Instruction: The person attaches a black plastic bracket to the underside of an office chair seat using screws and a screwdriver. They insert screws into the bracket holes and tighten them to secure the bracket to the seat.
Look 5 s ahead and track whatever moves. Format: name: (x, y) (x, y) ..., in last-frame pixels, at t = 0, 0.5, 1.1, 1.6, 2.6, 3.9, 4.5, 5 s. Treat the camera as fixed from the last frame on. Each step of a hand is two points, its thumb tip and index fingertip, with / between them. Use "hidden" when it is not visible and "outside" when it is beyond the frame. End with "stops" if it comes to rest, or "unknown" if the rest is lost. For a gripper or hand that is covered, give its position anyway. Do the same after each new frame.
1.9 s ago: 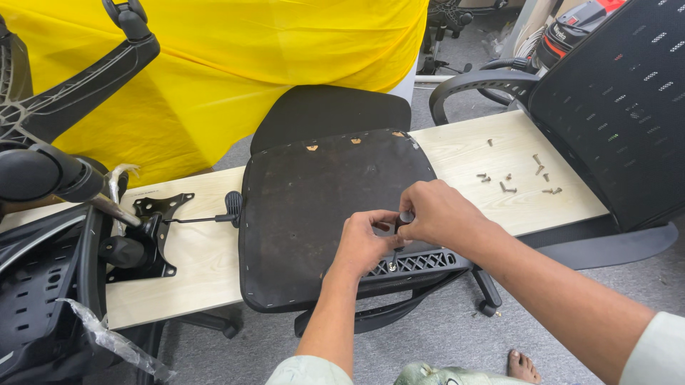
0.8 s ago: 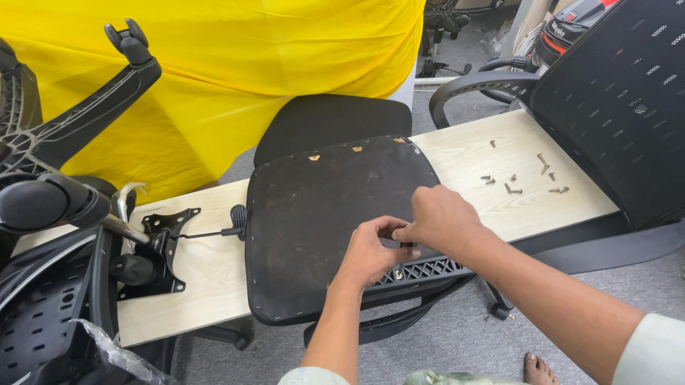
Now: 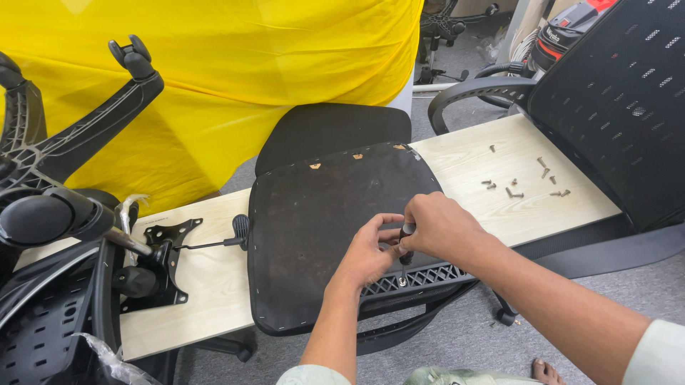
red and black screwdriver: (407, 240) (405, 255) (418, 245) (494, 233) (573, 207) (517, 197) (422, 245) (404, 273)
metal screw: (514, 182) (514, 182) (514, 182) (514, 182) (514, 182) (491, 182) (381, 234) (355, 263)
left hand: (409, 249)/(404, 221) (422, 265)/(422, 244) (437, 269)/(435, 237) (496, 244)/(500, 226) (567, 228)/(565, 198) (468, 229)/(466, 223) (367, 267)/(363, 262) (345, 262)/(351, 262)
right hand: (404, 252)/(416, 230) (406, 246)/(429, 233) (430, 249)/(442, 261) (498, 226)/(509, 242) (574, 204)/(569, 218) (525, 204)/(520, 211) (437, 247)/(433, 256) (424, 270)/(418, 281)

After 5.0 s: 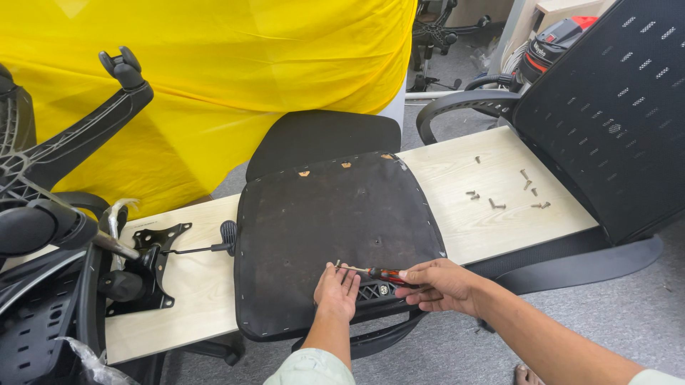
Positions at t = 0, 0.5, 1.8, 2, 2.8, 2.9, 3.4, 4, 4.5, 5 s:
red and black screwdriver: (383, 275) (437, 256) (512, 262) (508, 260) (511, 270) (514, 268) (491, 278) (460, 267) (473, 264) (464, 261)
metal screw: (337, 264) hidden hidden hidden (447, 266) (447, 266) (447, 266) hidden hidden hidden
left hand: (329, 263)/(335, 263) (365, 267)/(360, 263) (439, 266)/(443, 261) (441, 264)/(445, 262) (437, 287)/(425, 259) (439, 288)/(421, 254) (437, 288)/(420, 257) (434, 290)/(422, 259) stops
right hand: (402, 272)/(398, 283) (456, 246)/(458, 258) (537, 260)/(530, 273) (533, 259)/(525, 273) (536, 232)/(524, 244) (528, 224)/(517, 240) (468, 268)/(470, 267) (450, 272)/(453, 268) (456, 269)/(461, 270) (455, 267)/(457, 262)

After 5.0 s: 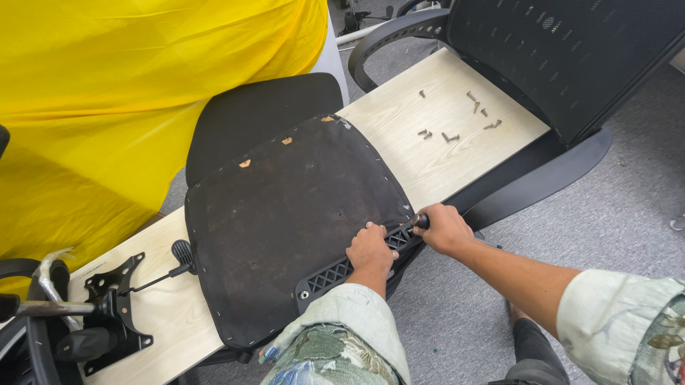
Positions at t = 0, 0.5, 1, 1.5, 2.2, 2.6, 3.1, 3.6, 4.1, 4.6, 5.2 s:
red and black screwdriver: (422, 221) (417, 222) (415, 226) (409, 222) (417, 222) (415, 225) (419, 224) (413, 222) (412, 225) (419, 221) (452, 200)
right hand: (415, 230)/(416, 224) (413, 234)/(414, 225) (414, 237)/(412, 228) (412, 232)/(411, 226) (414, 237)/(421, 235) (416, 240)/(421, 235) (412, 237)/(419, 237) (411, 237)/(417, 235) (411, 234)/(416, 231) (410, 238)/(425, 237) (440, 195)/(457, 195)

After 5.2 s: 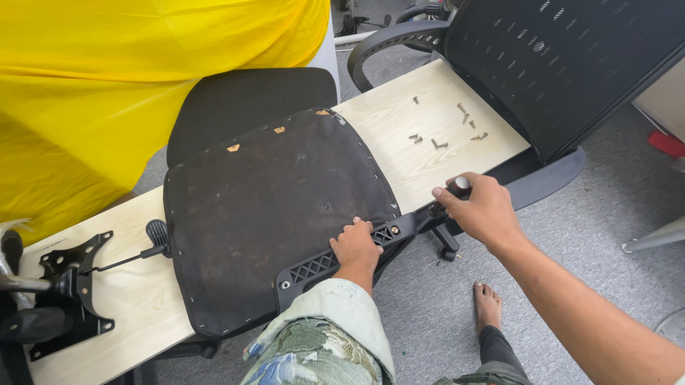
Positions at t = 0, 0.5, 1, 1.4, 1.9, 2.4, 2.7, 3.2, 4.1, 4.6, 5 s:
red and black screwdriver: (445, 200) (435, 202) (426, 204) (408, 207) (408, 210) (403, 214) (404, 219) (403, 216) (413, 210) (415, 208) (414, 214)
metal screw: (394, 230) (394, 230) (394, 230) (394, 230) hidden hidden hidden hidden (404, 241) stops
right hand: (435, 193)/(450, 195) (430, 199)/(440, 192) (418, 204)/(431, 192) (396, 213)/(406, 188) (408, 219)/(403, 184) (399, 224)/(399, 191) (398, 222)/(390, 191) (397, 217)/(397, 192) (407, 221)/(407, 199) (404, 215)/(423, 202) (394, 216)/(423, 210)

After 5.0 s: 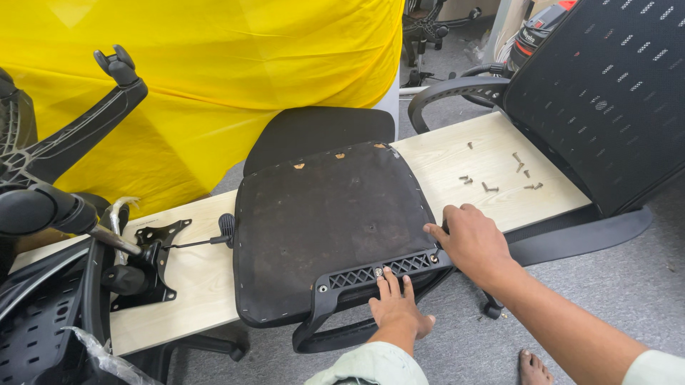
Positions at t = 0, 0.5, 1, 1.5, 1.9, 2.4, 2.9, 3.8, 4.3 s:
left hand: (433, 321)/(403, 277) (423, 326)/(405, 278) (421, 327)/(405, 277) (421, 325)/(405, 277) (418, 325)/(404, 276) stops
right hand: (425, 230)/(451, 228) (443, 240)/(455, 231) (443, 234)/(456, 229) (445, 238)/(452, 221) (446, 237)/(457, 221) (446, 233)/(461, 223) (451, 232)/(452, 222) (448, 231)/(461, 236) (436, 234)/(434, 218)

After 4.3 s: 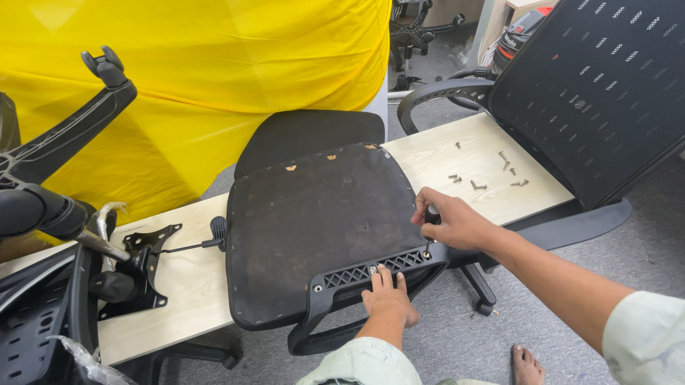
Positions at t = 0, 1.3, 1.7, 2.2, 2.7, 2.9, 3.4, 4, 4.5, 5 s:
left hand: (408, 316)/(397, 272) (409, 315)/(398, 272) (409, 314)/(397, 272) (410, 312)/(398, 273) (407, 308)/(396, 274) (413, 307)/(393, 271) (415, 273)/(397, 271) (419, 231)/(421, 209) (441, 216)/(433, 207) (432, 221)/(428, 203)
right hand: (425, 229)/(423, 213) (427, 237)/(431, 190) (432, 237)/(437, 185) (434, 232)/(451, 181) (430, 239)/(444, 187) (426, 234)/(439, 186) (428, 218)/(429, 190) (440, 210)/(439, 187) (435, 210)/(437, 193) (442, 214)/(438, 193)

